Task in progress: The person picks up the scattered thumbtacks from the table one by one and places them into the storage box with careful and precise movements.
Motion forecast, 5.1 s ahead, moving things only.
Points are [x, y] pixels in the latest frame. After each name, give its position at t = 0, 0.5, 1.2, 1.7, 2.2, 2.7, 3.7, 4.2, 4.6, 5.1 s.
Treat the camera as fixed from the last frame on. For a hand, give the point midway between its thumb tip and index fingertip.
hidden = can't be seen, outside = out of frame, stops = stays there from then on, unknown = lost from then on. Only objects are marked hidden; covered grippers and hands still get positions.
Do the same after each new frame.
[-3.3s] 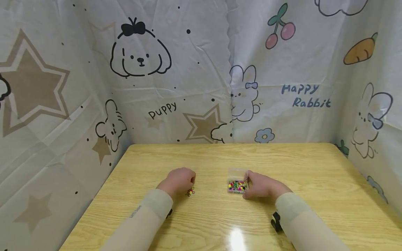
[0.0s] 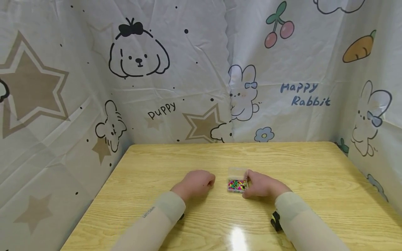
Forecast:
small colored thumbtack: [212, 184] [237, 183] hidden hidden hidden hidden hidden hidden hidden hidden
small colored thumbtack: hidden hidden hidden [193, 188] [197, 185] [217, 185] hidden hidden hidden hidden
small colored thumbtack: hidden hidden hidden hidden hidden hidden hidden [194, 190] [193, 188] [206, 186]
left hand: [205, 182] [229, 183] [212, 178] [189, 180] [191, 182] [210, 182] [217, 178] [190, 182] [189, 185] [201, 182]

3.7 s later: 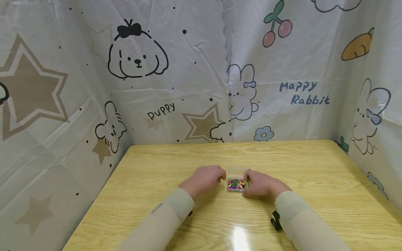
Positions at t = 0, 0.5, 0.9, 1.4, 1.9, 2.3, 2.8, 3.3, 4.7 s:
small colored thumbtack: hidden [193, 190] [193, 188] [205, 186] [232, 184] hidden hidden hidden hidden
small colored thumbtack: [194, 192] [194, 192] [194, 192] [194, 192] [194, 192] [194, 192] [194, 192] [198, 187] [234, 184]
left hand: [217, 177] [189, 181] [189, 185] [201, 182] [224, 182] [221, 182] [197, 183] [192, 185] [226, 182]

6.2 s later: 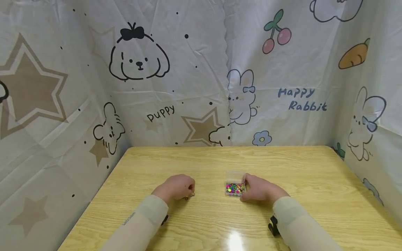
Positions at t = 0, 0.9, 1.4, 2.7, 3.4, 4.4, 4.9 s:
small colored thumbtack: [192, 193] [226, 187] hidden hidden hidden hidden hidden
small colored thumbtack: hidden hidden hidden [207, 188] [232, 188] hidden hidden
left hand: [189, 191] [220, 185] [216, 184] [202, 187] [224, 187] [197, 185] [183, 190]

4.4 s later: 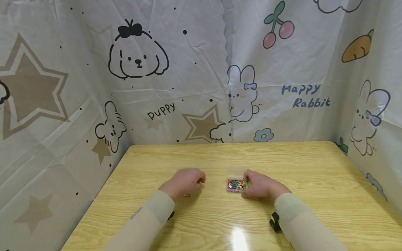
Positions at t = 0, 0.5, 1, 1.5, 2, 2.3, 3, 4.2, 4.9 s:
small colored thumbtack: hidden [189, 191] [195, 186] [217, 185] [232, 185] [232, 186] hidden hidden hidden
small colored thumbtack: hidden hidden hidden hidden hidden hidden hidden [203, 185] [233, 184]
left hand: [198, 182] [184, 187] [191, 186] [211, 184] [224, 184] [224, 185] [200, 181] [200, 184] [226, 183]

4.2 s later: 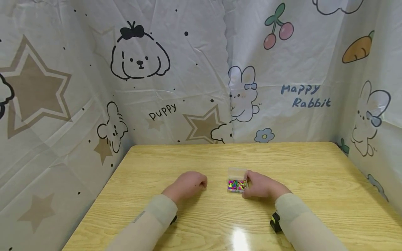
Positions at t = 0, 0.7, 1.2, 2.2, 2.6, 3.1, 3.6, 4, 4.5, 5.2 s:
small colored thumbtack: [203, 185] [234, 184] [233, 185] hidden hidden hidden hidden hidden hidden hidden
small colored thumbtack: [189, 196] [189, 196] [189, 196] [189, 196] [192, 191] [209, 185] [232, 184] [237, 185] hidden hidden
left hand: [200, 184] [226, 183] [225, 185] [191, 188] [187, 189] [204, 184] [224, 183] [228, 184] [226, 182] [194, 187]

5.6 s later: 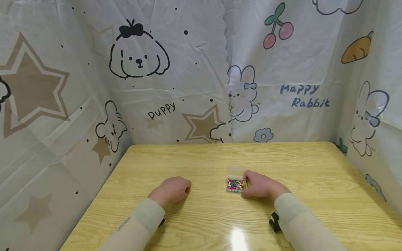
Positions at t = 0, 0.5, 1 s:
small colored thumbtack: [188, 192] [201, 188] [232, 183]
left hand: [182, 190] [197, 187] [224, 183]

